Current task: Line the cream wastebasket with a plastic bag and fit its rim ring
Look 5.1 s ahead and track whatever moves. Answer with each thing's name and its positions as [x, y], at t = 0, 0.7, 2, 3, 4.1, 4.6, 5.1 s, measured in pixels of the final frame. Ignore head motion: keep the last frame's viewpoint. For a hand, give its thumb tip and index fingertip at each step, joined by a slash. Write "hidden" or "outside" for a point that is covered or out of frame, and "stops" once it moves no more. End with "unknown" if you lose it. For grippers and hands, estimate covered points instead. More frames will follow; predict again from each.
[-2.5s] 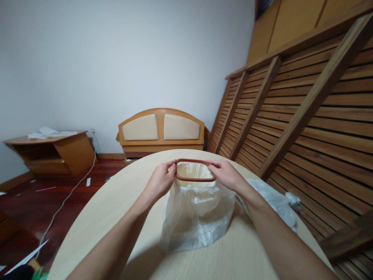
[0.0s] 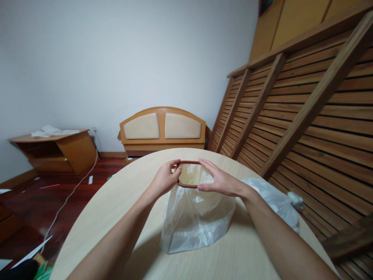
brown rim ring: [195, 174] [194, 175] [193, 178] [192, 176] [193, 164] [191, 159] [191, 159]
cream wastebasket: [195, 191] [195, 191] [193, 195] [193, 195] [193, 179] [191, 173] [191, 173]
empty white plastic bag: [196, 215] [196, 215] [194, 219] [194, 219] [192, 199] [191, 182] [191, 183]
left hand: [181, 167]/[182, 160] [180, 169]/[182, 161] [192, 172]/[190, 163] [192, 179]/[188, 158] [190, 176]/[177, 156] [187, 188]/[176, 168] [187, 189]/[170, 171]

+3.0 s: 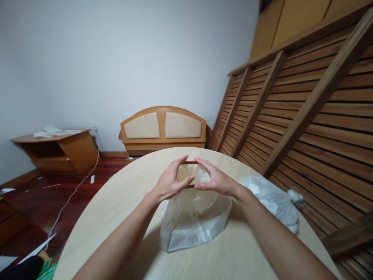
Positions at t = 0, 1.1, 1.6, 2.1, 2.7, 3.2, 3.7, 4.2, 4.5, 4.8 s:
brown rim ring: [192, 174] [193, 162] [191, 157] [191, 157] [191, 157] [192, 156] [192, 153] [193, 156] stops
cream wastebasket: [193, 192] [193, 177] [191, 171] [191, 171] [191, 171] [192, 170] [191, 167] [193, 170] stops
empty white plastic bag: [194, 215] [192, 197] [191, 180] [191, 181] [192, 181] [192, 179] [192, 176] [193, 178] stops
left hand: [193, 176]/[189, 157] [190, 174]/[177, 154] [188, 186]/[176, 167] [187, 187]/[171, 169] [186, 184]/[174, 168] [185, 188]/[186, 173] [186, 186]/[185, 173] [186, 190]/[185, 178] [189, 186]/[176, 169] [190, 192]/[179, 171]
right hand: [193, 188]/[193, 158] [193, 176]/[206, 153] [193, 188]/[193, 177] unknown

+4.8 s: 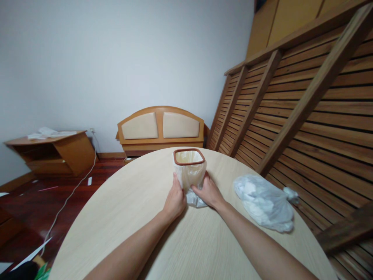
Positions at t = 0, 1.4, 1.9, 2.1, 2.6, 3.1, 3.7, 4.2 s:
brown rim ring: [189, 156] [213, 149] [231, 145] stops
cream wastebasket: [189, 171] [211, 163] [227, 157] stops
empty white plastic bag: [190, 180] [207, 168] [223, 162] [224, 163] [229, 162] [229, 162] [229, 162] [225, 162]
left hand: [186, 192]/[176, 171] [195, 196]/[192, 184] [195, 198]/[195, 190] [195, 198]/[195, 190] [190, 194]/[193, 192] [191, 196]/[193, 188] stops
right hand: [193, 185]/[200, 170] [208, 160]/[214, 154] [224, 154]/[232, 149] [224, 155]/[234, 148] [193, 193]/[193, 181] [192, 199]/[191, 186] [194, 198]/[192, 186] [222, 158]/[226, 146]

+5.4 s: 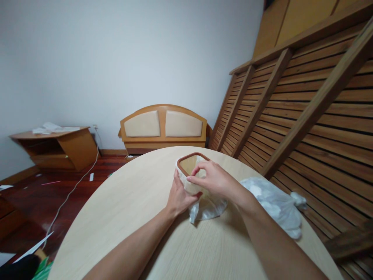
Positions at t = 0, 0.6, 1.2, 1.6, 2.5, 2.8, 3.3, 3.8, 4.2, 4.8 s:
brown rim ring: [194, 166] [202, 174] [208, 166] [206, 202] [194, 258] stops
cream wastebasket: [192, 176] [196, 178] [193, 175] [182, 169] [182, 169] [184, 168] [184, 185] stops
empty white plastic bag: [198, 191] [194, 185] [195, 185] [184, 175] [188, 176] [188, 177] [186, 181] [186, 170] [185, 166] [186, 158]
left hand: [200, 193]/[180, 166] [202, 194]/[186, 169] [196, 190]/[181, 165] [188, 181]/[170, 161] [187, 181]/[171, 162] [188, 183]/[169, 162] [170, 170]/[160, 161] [170, 181]/[170, 172] [161, 167]/[163, 172] [160, 153]/[162, 145]
right hand: [188, 177]/[191, 175] [191, 179]/[200, 149] [196, 168]/[204, 143] [195, 215]/[188, 183] [183, 246]/[182, 218] [203, 206]/[199, 193] [208, 189]/[206, 192] [208, 165]/[200, 163] [211, 158]/[209, 161] [215, 150]/[216, 153]

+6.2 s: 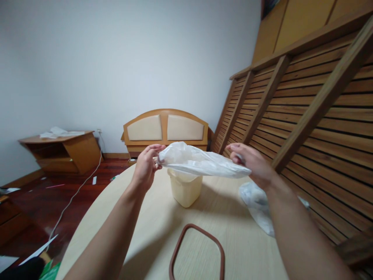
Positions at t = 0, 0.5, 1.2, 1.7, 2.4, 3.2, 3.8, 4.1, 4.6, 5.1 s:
empty white plastic bag: [198, 161] [202, 175] [209, 168] [193, 161] [208, 158] [200, 155] [204, 153] [203, 153] [202, 155] [203, 165]
left hand: [160, 153]/[161, 147] [179, 172]/[180, 171] [179, 157]/[179, 152] [148, 147]/[147, 139] [174, 150]/[171, 139] [148, 155]/[144, 148] [150, 156]/[146, 149] [151, 157]/[146, 151] [147, 155]/[144, 149] [209, 179]/[199, 145]
right hand: [231, 144]/[228, 150] [223, 164]/[220, 163] [245, 144]/[242, 146] [231, 162]/[233, 163] [241, 141]/[237, 136] [242, 147]/[247, 143] [249, 143]/[250, 136] [250, 140]/[249, 142] [244, 151]/[250, 148] [211, 178]/[204, 179]

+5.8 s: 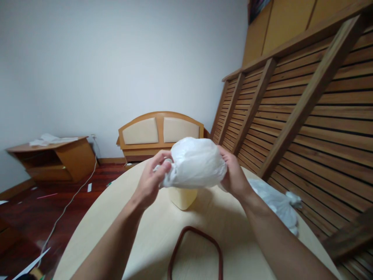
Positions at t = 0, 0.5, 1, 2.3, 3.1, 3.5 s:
cream wastebasket: [183, 195] [183, 195] [183, 195] [196, 197] [192, 199] [192, 199]
empty white plastic bag: [195, 163] [167, 153] [150, 193] [133, 195] stops
knotted filled trash bag: [274, 204] [274, 204] [274, 204] [224, 157] [196, 169] [191, 169]
left hand: [167, 161]/[174, 160] [158, 160]/[154, 136] [156, 180]/[149, 179] [187, 172]/[184, 164] [186, 167]/[182, 156] [187, 167]/[185, 170]
right hand: [201, 163]/[197, 153] [208, 164]/[200, 152] [226, 183]/[227, 178] [230, 142]/[230, 142] [196, 163]/[192, 161] [192, 171]/[188, 166]

